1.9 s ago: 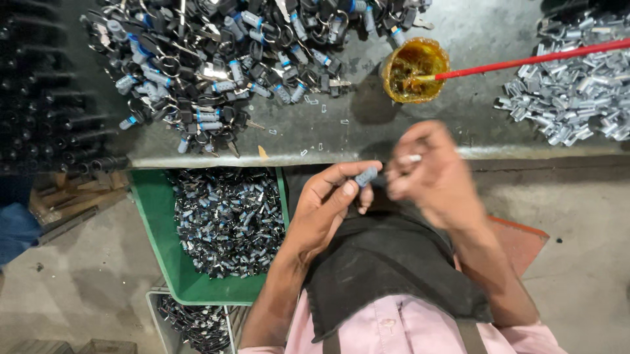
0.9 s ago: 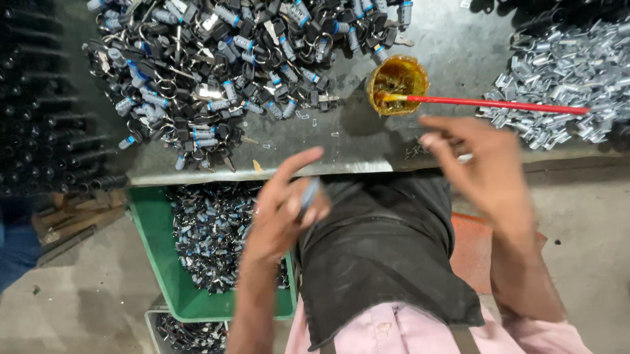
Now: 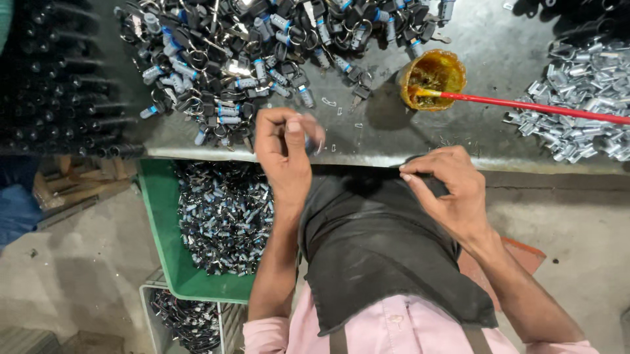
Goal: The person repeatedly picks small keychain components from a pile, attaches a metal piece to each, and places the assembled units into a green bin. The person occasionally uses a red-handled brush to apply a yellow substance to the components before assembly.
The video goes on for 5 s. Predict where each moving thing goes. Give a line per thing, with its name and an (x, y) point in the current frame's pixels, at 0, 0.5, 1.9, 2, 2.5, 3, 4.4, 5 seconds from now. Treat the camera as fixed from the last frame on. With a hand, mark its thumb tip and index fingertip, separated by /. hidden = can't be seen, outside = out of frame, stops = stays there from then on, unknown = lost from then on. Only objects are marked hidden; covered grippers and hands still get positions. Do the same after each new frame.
grey lock cylinder with keys: (309, 143) (346, 151) (366, 178) (368, 178) (375, 178) (376, 183) hidden hidden
grey lock cylinder with keys: hidden hidden (332, 129) (332, 129) (332, 129) (332, 129) (322, 121) (352, 178)
left hand: (297, 119)/(301, 120) (330, 138)/(339, 120) (359, 176)/(375, 152) (363, 179)/(376, 159) (367, 181)/(383, 163) (368, 190)/(383, 168) (326, 142)/(335, 129) (354, 184)/(361, 170)
right hand: (409, 177)/(409, 168) (367, 191)/(368, 184) (388, 185)/(398, 178) (384, 186)/(391, 178) (384, 186)/(392, 180) (425, 177)/(437, 140) (441, 151)/(444, 136) (413, 182)/(412, 170)

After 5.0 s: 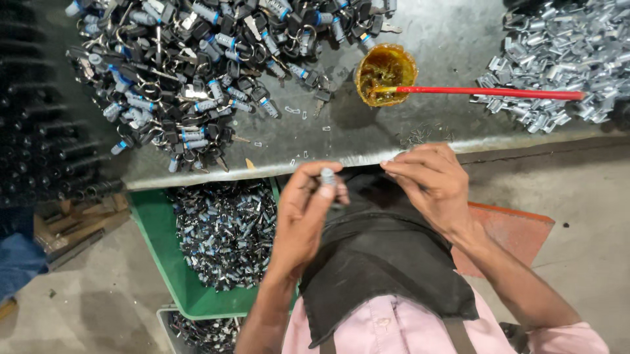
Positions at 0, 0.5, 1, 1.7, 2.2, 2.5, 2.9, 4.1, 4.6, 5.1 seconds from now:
red-handled brush: (477, 91) (477, 91) (477, 91) (496, 106) (474, 80) stops
grey lock cylinder with keys: (328, 181) (356, 175) (357, 178) (351, 117) (267, 218) hidden hidden hidden hidden hidden
heap of lock cylinders with keys: (202, 67) (202, 67) (202, 67) (202, 67) (202, 67) (202, 67) (202, 67) (202, 67) (209, 18) (201, 37)
left hand: (330, 187)/(335, 172) (350, 185)/(357, 170) (349, 186)/(360, 172) (334, 119)/(351, 115) (258, 217)/(277, 194) (168, 206)/(166, 202) (148, 124)/(108, 114) outside outside outside
right hand: (392, 174)/(388, 163) (368, 181)/(374, 173) (366, 183)/(373, 176) (495, 99)/(494, 97) (455, 135)/(451, 114) (435, 151)/(432, 130) (412, 138)/(415, 122) outside outside outside

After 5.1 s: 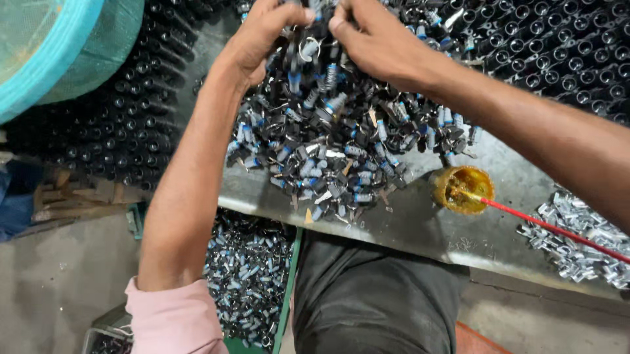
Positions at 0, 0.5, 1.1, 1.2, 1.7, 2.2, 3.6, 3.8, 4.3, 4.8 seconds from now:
heap of lock cylinders with keys: (340, 118) (346, 114) (341, 109) (342, 107) (338, 104) (343, 123) (345, 119) (341, 119) (349, 120) (350, 117)
left hand: (310, 18)/(314, 0) (343, 133)/(348, 95) (283, 15)/outside (285, 11)/outside outside (337, 54)/(318, 37) (317, 10)/outside (313, 16)/outside outside outside/(325, 19)
right hand: (326, 18)/(334, 23) (384, 113)/(394, 108) (326, 10)/outside (327, 9)/outside outside (350, 65)/(358, 56) (354, 12)/outside (348, 10)/outside outside (328, 6)/(332, 14)

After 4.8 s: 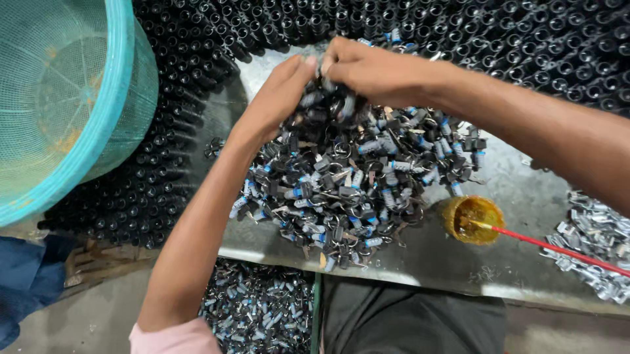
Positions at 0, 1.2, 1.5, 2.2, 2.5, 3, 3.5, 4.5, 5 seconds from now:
heap of lock cylinders with keys: (349, 162) (340, 172) (338, 172) (344, 179) (342, 176) (343, 174) (344, 171) (358, 174) (358, 174)
black tubular lock housing: hidden hidden hidden hidden (397, 38) (397, 38) (397, 38) (382, 40) (372, 28)
left hand: (317, 53)/(316, 76) (367, 60)/(390, 44) (378, 61)/(381, 51) (401, 64)/(386, 58) (396, 64)/(378, 79) (355, 101)/(345, 92) (365, 67)/(366, 48) (375, 54)/(382, 35) (362, 22)/(367, 22)
right hand: (316, 70)/(321, 75) (413, 110)/(415, 101) (411, 108)/(412, 101) (414, 92)/(416, 92) (410, 89)/(411, 88) (379, 130)/(384, 123) (408, 219)/(375, 190) outside (605, 249)/(612, 235)

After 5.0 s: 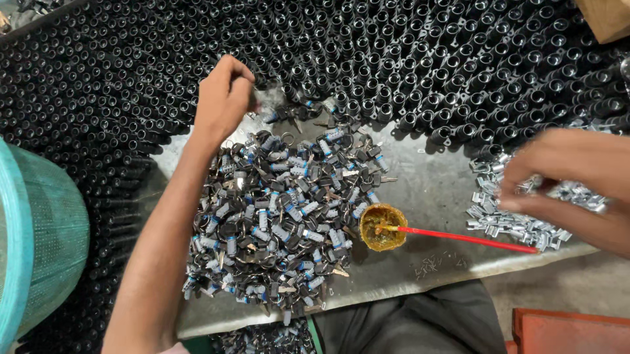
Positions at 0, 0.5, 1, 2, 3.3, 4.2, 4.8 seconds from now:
black tubular lock housing: (246, 88) (260, 117) (251, 198) hidden hidden hidden hidden
left hand: (241, 84)/(247, 81) (254, 112)/(256, 109) (282, 191)/(276, 186) (383, 296)/(379, 268) (262, 95)/(249, 79) (291, 117)/(296, 109) (327, 117)/(327, 106)
right hand: (505, 208)/(506, 192) (438, 245)/(435, 226) (418, 287)/(407, 271) (409, 284)/(404, 272) (402, 325)/(391, 316) (399, 331)/(389, 323) (406, 348)/(394, 336)

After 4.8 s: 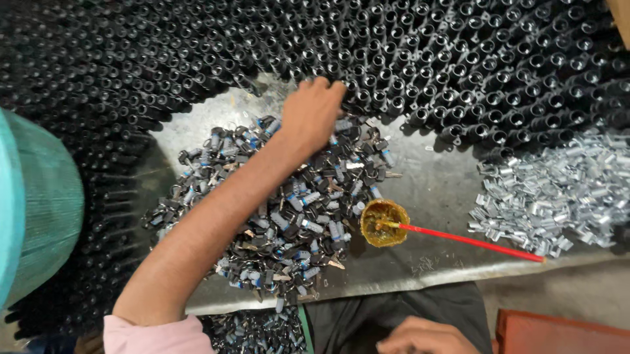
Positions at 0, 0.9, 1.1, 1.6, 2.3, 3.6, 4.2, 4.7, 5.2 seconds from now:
heap of lock cylinders with keys: (285, 206) (271, 196) (270, 201) (278, 204) (269, 215) (257, 205) (206, 255) stops
grey lock cylinder with keys: hidden (238, 291) outside hidden hidden hidden hidden hidden hidden
grey lock cylinder with keys: hidden hidden hidden hidden hidden hidden hidden (257, 281) outside
left hand: (334, 106)/(335, 94) (231, 298)/(248, 292) outside/(260, 346) (310, 120)/(317, 109) (308, 106)/(300, 116) (232, 264)/(192, 256) (240, 309)/(204, 275) (264, 293)/(264, 261) outside
right hand: (396, 341)/(384, 329) (392, 169)/(356, 113) (388, 168)/(348, 114) (382, 183)/(349, 110) (324, 155)/(314, 114) (357, 134)/(336, 122) (286, 185)/(274, 166) (325, 297)/(292, 258) outside/(413, 336)

